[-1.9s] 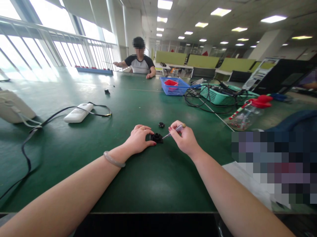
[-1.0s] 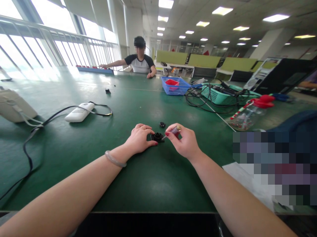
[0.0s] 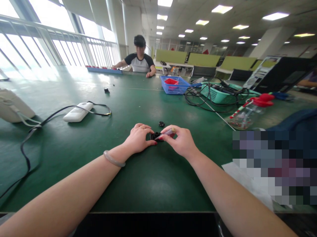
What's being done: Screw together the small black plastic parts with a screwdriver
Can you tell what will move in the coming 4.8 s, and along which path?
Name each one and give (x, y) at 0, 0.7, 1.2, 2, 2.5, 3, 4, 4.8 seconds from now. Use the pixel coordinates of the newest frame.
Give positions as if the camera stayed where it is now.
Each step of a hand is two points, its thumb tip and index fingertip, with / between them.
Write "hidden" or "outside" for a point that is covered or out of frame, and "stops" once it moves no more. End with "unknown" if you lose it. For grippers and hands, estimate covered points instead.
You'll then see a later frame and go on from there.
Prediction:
clear-handled screwdriver: (166, 134) (170, 129) (177, 121) (185, 124) (189, 124) (187, 125) (184, 126) (183, 126)
black plastic frame plate: (152, 136) (153, 134) (147, 133) hidden hidden (121, 164) (61, 152) (66, 157)
square black plastic housing: (157, 136) (159, 136) (157, 137) (162, 136) (166, 140) (123, 169) (64, 172) (64, 172)
left hand: (156, 142)/(154, 134) (156, 138)/(156, 131) (144, 133)/(145, 129) (166, 145)/(166, 128) (171, 143)/(171, 136) (121, 167)/(130, 163) (57, 152)/(64, 145) (63, 161)/(71, 151)
right hand: (160, 135)/(162, 134) (167, 126)/(167, 129) (178, 119)/(176, 119) (191, 116)/(186, 121) (196, 117)/(191, 122) (193, 117)/(188, 122) (190, 116)/(186, 122) (188, 117)/(184, 123)

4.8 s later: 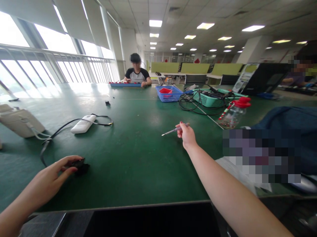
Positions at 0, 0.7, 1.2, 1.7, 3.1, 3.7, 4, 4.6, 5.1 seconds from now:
clear-handled screwdriver: (176, 129) (176, 129) (176, 130) (176, 130) (176, 129) (176, 129) (175, 129) (173, 123) (168, 121)
black plastic frame plate: (77, 163) (77, 165) (74, 163) (75, 163) (83, 170) (83, 172) (84, 170) (156, 142) (153, 141)
square black plastic housing: (82, 169) (82, 169) (82, 169) (82, 169) (85, 173) (86, 175) (88, 173) (158, 145) (157, 143)
left hand: (76, 166)/(81, 158) (75, 171)/(81, 160) (69, 163)/(72, 154) (69, 172)/(74, 154) (75, 175)/(87, 164) (77, 178)/(88, 167) (84, 175)/(90, 164) (157, 146)/(159, 139) (156, 146)/(155, 139)
right hand: (179, 121)/(177, 127) (179, 121)/(177, 127) (179, 121)/(177, 127) (179, 121)/(176, 127) (179, 121)/(176, 127) (179, 121)/(176, 127) (179, 121)/(176, 126) (173, 124)/(173, 122) (167, 126)/(167, 121)

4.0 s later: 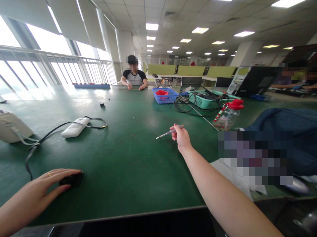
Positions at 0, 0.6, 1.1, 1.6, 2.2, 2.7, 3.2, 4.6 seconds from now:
clear-handled screwdriver: (170, 132) (168, 126) (163, 124) (163, 136) (159, 138) (157, 144) (155, 147) (159, 143)
black plastic frame plate: (73, 178) (151, 146) (148, 144) (147, 143) stops
square black plastic housing: (74, 182) (153, 149) (153, 147) (152, 145) (152, 145) (152, 145) hidden (152, 145)
left hand: (72, 183)/(80, 171) (152, 150)/(153, 142) (151, 149)/(150, 142) (151, 147)/(149, 140) stops
right hand: (174, 123)/(171, 129) (168, 127)/(168, 124) (161, 129)/(162, 123) (163, 129)/(161, 133) (158, 138)/(156, 139) (156, 146)/(152, 146) (152, 149)/(150, 149) (159, 145)/(156, 146)

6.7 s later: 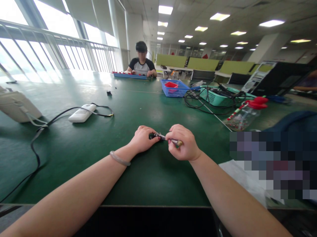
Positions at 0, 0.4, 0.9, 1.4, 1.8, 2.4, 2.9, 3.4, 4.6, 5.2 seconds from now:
clear-handled screwdriver: (171, 140) (173, 137) (175, 130) (175, 129) (176, 129) (175, 127) (175, 125) (175, 126) (173, 129) (179, 132)
left hand: (159, 138)/(157, 135) (159, 140)/(157, 135) (159, 141)/(158, 135) (159, 140)/(158, 135) (159, 140)/(158, 135) (160, 142)/(158, 136) (161, 143)/(159, 136) (161, 143)/(159, 136) (161, 144)/(160, 136) (160, 141)/(159, 135)
right hand: (170, 142)/(167, 143) (172, 140)/(170, 141) (177, 127)/(175, 129) (179, 126)/(177, 128) (181, 125)/(178, 126) (179, 120)/(182, 115) (181, 118)/(182, 112) (180, 119)/(182, 113) (178, 124)/(179, 120) (180, 121)/(180, 115)

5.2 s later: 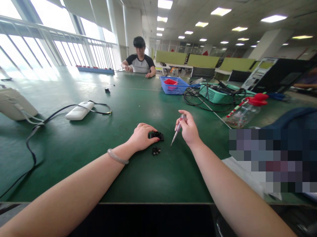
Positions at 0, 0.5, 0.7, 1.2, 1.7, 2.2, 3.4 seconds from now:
clear-handled screwdriver: (177, 130) (168, 127) (162, 128) (174, 124) (168, 127) (162, 128) (181, 120)
black plastic frame plate: (153, 134) (153, 135) (153, 135) (153, 135) (153, 135) (153, 135) (147, 130)
square black plastic housing: (160, 137) (159, 137) (159, 137) (160, 137) (160, 137) (159, 136) (79, 158)
left hand: (159, 139)/(158, 133) (157, 141)/(155, 133) (157, 141)/(155, 133) (157, 141)/(155, 133) (157, 141)/(155, 133) (157, 140)/(155, 133) (152, 130)/(151, 126)
right hand: (179, 118)/(179, 112) (167, 125)/(167, 116) (162, 130)/(157, 122) (178, 118)/(179, 113) (171, 127)/(169, 117) (160, 128)/(160, 121) (188, 114)/(190, 110)

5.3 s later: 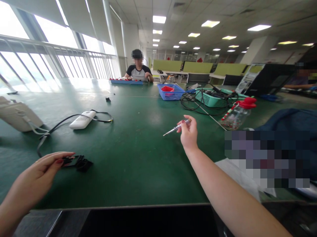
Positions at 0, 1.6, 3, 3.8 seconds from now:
black plastic frame plate: (71, 160) (73, 157) (86, 161) (84, 164)
left hand: (64, 160)/(71, 154) (68, 161)/(75, 149) (85, 169)/(91, 154) (83, 169)/(90, 158)

